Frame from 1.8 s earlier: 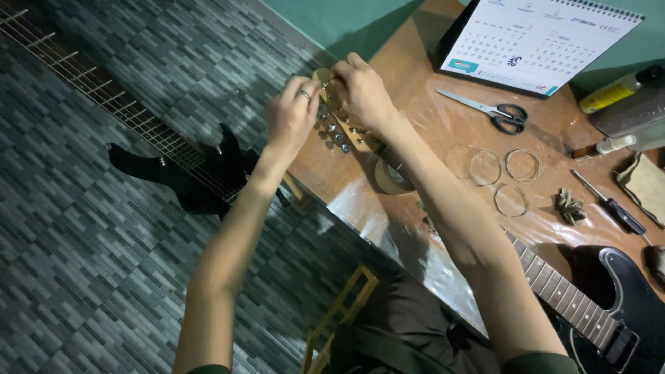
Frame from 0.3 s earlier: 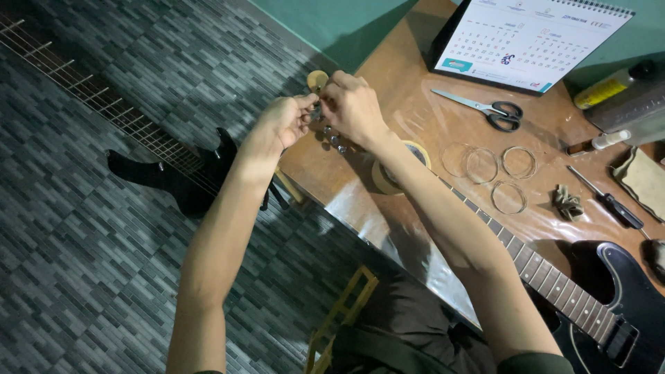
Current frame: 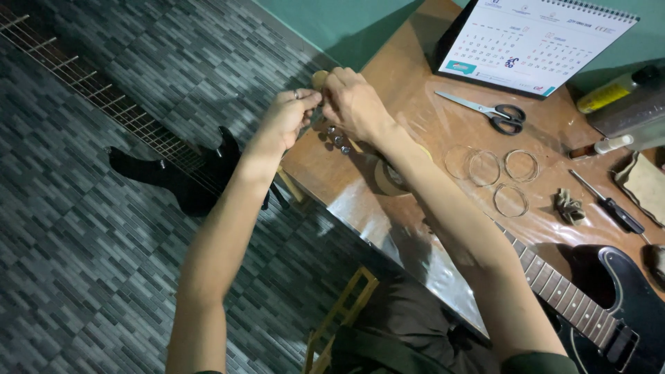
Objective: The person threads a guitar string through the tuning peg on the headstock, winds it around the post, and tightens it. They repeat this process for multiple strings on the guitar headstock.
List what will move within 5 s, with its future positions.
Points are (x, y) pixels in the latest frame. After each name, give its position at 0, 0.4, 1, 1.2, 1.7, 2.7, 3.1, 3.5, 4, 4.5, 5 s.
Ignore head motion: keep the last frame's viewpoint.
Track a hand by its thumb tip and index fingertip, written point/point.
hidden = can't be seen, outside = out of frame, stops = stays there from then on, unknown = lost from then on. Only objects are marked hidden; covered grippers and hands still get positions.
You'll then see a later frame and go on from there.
thin steel guitar string: (322, 96) (323, 89) (325, 86) (325, 90) (327, 95) (329, 95) (329, 86) stops
right hand: (325, 101)/(324, 91) (328, 85)/(331, 84) (332, 86)/(327, 88) (330, 86)/(333, 88) (337, 90)/(333, 91) (332, 98)/(327, 99) (341, 87)/(331, 84) (336, 90)/(333, 96) (341, 84)/(341, 89) (335, 83)/(337, 89) (334, 83)/(334, 91)

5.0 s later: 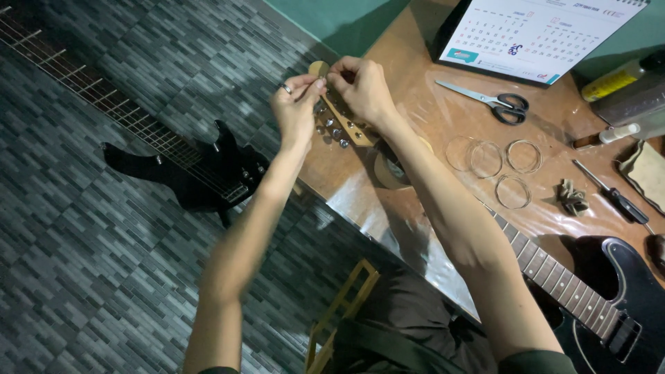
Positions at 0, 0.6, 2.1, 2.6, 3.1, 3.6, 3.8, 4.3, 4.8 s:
left hand: (324, 82)/(318, 78) (326, 90)/(325, 77) (323, 84)/(326, 80) (330, 90)/(326, 84) (326, 87)/(325, 85) (325, 87)/(325, 82) (308, 86)/(312, 77) (319, 89)/(318, 88) (321, 82)/(319, 75)
right hand: (330, 74)/(331, 82) (330, 73)/(330, 79) (341, 84)/(344, 89) (337, 85)/(336, 85) (332, 74)/(334, 80) stops

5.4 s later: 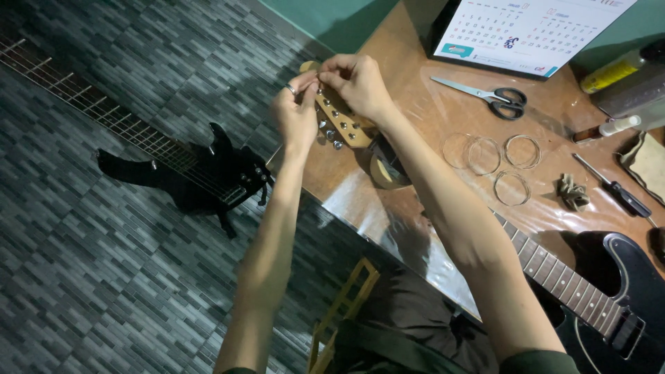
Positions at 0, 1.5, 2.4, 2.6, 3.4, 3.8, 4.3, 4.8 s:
thin steel guitar string: (318, 76) (316, 71) (460, 194) (460, 194) (460, 194) (460, 194) (460, 194) (367, 116)
left hand: (315, 86)/(314, 73) (303, 83)/(304, 76) (300, 86)/(293, 69) (340, 116)/(336, 98) (306, 101)/(304, 99) (308, 107)/(306, 96) (304, 99)/(312, 109) (312, 106)/(306, 98)
right hand: (319, 74)/(317, 77) (319, 66)/(317, 70) (430, 170)/(429, 155) (471, 232)/(474, 196) (509, 272)/(522, 240) (507, 272)/(521, 239) (509, 269)/(522, 237) (372, 117)/(375, 115)

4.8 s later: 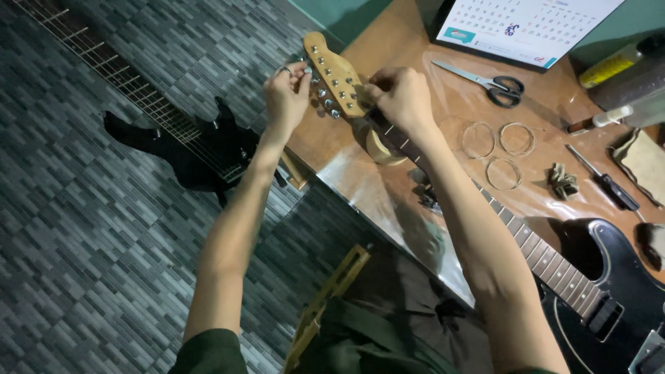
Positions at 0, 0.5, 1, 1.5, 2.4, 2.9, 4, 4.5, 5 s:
thin steel guitar string: (366, 96) (361, 94) (349, 78) (419, 128) (451, 174) (471, 202) stops
chrome tuning peg: (308, 71) (306, 70) (308, 71) (308, 69) (180, 106) (302, 72) stops
left hand: (310, 74)/(306, 65) (306, 69)/(308, 71) (309, 76)/(308, 64) (307, 72)/(308, 70) (183, 90)/(180, 108) (301, 77)/(305, 66) (301, 64)/(304, 73) (304, 75)/(301, 68) (302, 84)/(303, 67)
right hand: (366, 85)/(370, 85) (363, 84)/(368, 90) (347, 92)/(337, 75) (423, 123)/(411, 117) (541, 269)/(583, 247) (584, 341)/(629, 340) (580, 336)/(613, 328) (572, 335)/(609, 324) (575, 330)/(607, 313)

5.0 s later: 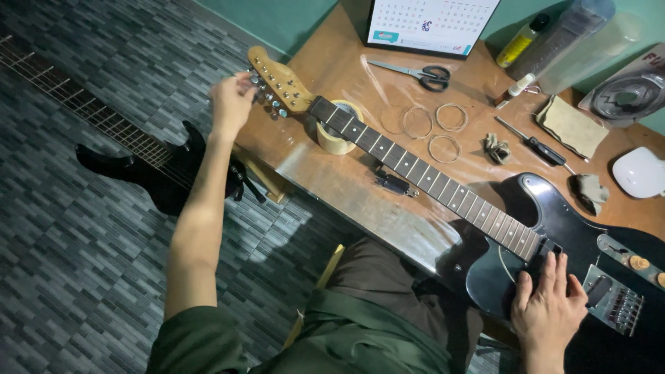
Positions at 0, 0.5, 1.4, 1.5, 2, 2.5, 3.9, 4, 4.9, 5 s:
chrome tuning peg: (255, 80) (255, 79) (253, 79) (255, 78) (255, 80) (255, 81) (240, 96) (243, 92) (262, 83) (262, 83)
left hand: (255, 91)/(254, 77) (251, 74)/(252, 86) (252, 78)/(258, 82) (254, 76)/(258, 84) (254, 82)/(252, 77) (256, 79)/(253, 78) (240, 94)/(242, 98) (242, 89)/(237, 97) (459, 206)/(454, 172) (481, 230)/(474, 193)
right hand: (526, 272)/(553, 253) (524, 274)/(552, 259) (521, 275)/(549, 253) (523, 273)/(548, 251) (523, 276)/(555, 259) (524, 276)/(552, 258) (528, 285)/(556, 266) (530, 287)/(560, 269) (530, 271)/(549, 268) (530, 271)/(550, 266)

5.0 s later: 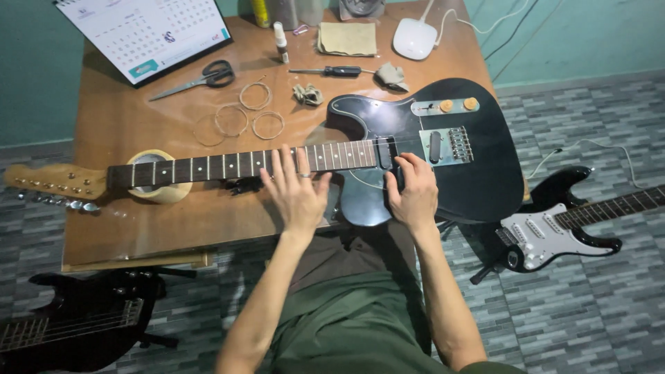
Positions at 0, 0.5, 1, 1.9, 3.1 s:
left hand: (328, 172)/(301, 149) (324, 174)/(319, 152) (321, 176)/(320, 152) (315, 171)/(317, 155) (313, 180)/(316, 158)
right hand: (388, 172)/(396, 158) (389, 173)/(398, 160) (377, 175)/(395, 154) (398, 167)/(402, 165) (401, 172)/(402, 171)

